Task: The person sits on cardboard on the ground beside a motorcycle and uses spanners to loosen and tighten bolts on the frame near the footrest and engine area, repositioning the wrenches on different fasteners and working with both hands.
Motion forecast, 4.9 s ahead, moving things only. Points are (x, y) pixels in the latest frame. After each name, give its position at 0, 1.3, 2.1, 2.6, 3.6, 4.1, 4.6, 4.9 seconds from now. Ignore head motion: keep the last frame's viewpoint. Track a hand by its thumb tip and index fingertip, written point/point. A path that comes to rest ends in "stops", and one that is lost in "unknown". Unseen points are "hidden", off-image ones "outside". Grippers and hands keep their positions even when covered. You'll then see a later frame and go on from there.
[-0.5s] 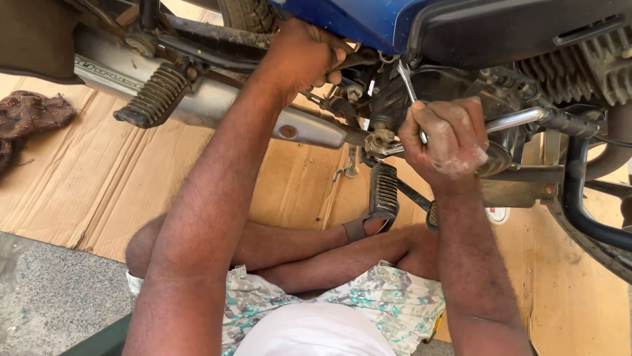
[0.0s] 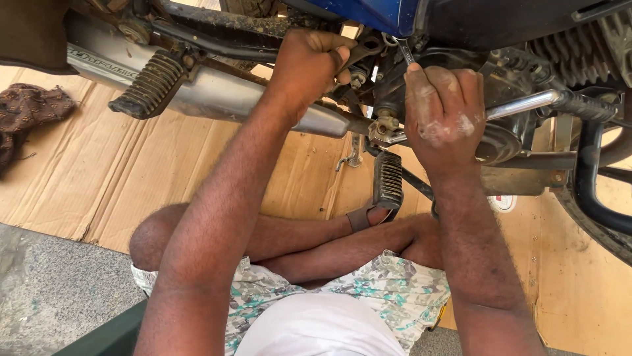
small silver open-ended spanner: (413, 69) (450, 86) (446, 91) (451, 103) (438, 313) (450, 319) stops
large dark ring wrench: (344, 59) (381, 83) (385, 78) (390, 72) (342, 84) (340, 82) (346, 83) (347, 80)
left hand: (346, 49)/(355, 47) (383, 88)/(381, 65) (394, 84)/(393, 68) (394, 80)/(394, 65) (376, 45)/(385, 42) (376, 44)/(375, 48) (382, 47)/(385, 49) (394, 53)/(391, 54)
right hand: (414, 75)/(413, 72) (435, 94)/(442, 96) (425, 99)/(436, 101) (429, 107)/(440, 109) (443, 309)/(432, 312) (469, 313)/(477, 322) (465, 303)/(477, 309) (464, 306)/(476, 311)

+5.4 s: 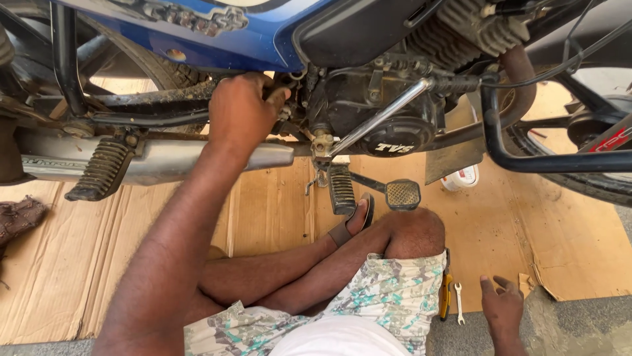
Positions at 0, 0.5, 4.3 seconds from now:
left hand: (287, 94)/(268, 86) (265, 85)/(263, 68) (289, 59)/(302, 61)
right hand: (485, 278)/(498, 279) (491, 273)/(505, 275) outside

